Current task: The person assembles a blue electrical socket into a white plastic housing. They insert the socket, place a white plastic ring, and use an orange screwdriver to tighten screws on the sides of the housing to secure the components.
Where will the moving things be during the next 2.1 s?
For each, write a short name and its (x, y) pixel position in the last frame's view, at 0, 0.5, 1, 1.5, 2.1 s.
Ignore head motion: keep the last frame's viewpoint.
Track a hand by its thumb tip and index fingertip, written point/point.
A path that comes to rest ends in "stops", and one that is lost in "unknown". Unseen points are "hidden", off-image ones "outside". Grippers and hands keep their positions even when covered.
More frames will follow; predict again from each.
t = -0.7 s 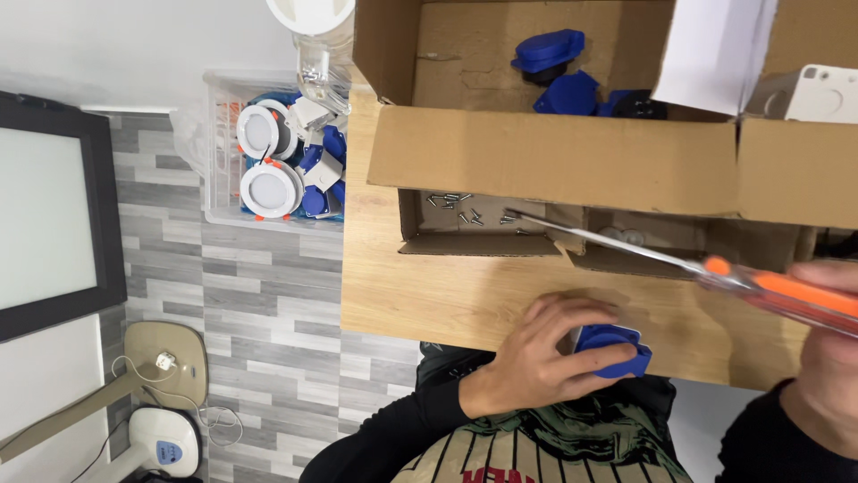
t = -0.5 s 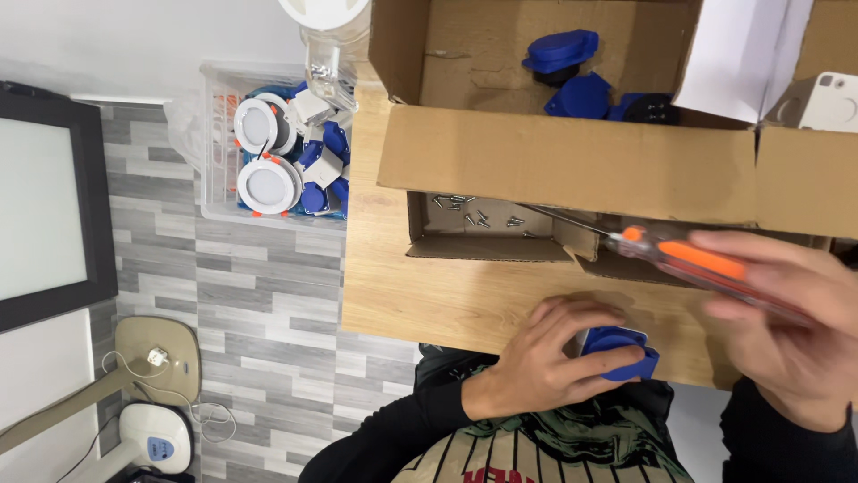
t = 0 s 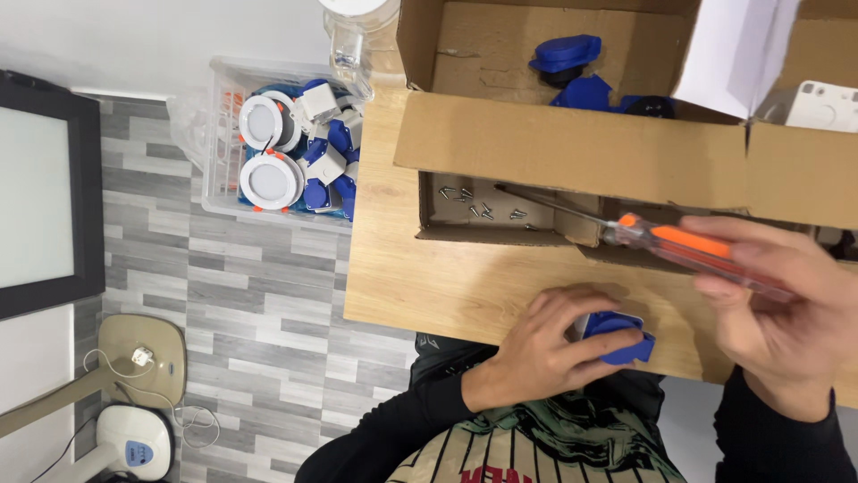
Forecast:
orange-handled screwdriver: (641, 233) (714, 282) (812, 355) (782, 367) (784, 355)
small metal screw: hidden (527, 212) (568, 271) (555, 323) (555, 321)
left hand: (629, 362)/(634, 332) (637, 391)/(639, 341) (554, 347)/(544, 314) (578, 348)/(578, 338) (587, 354)/(579, 342)
right hand: (704, 281)/(735, 256) (794, 334)/(824, 317) outside outside outside

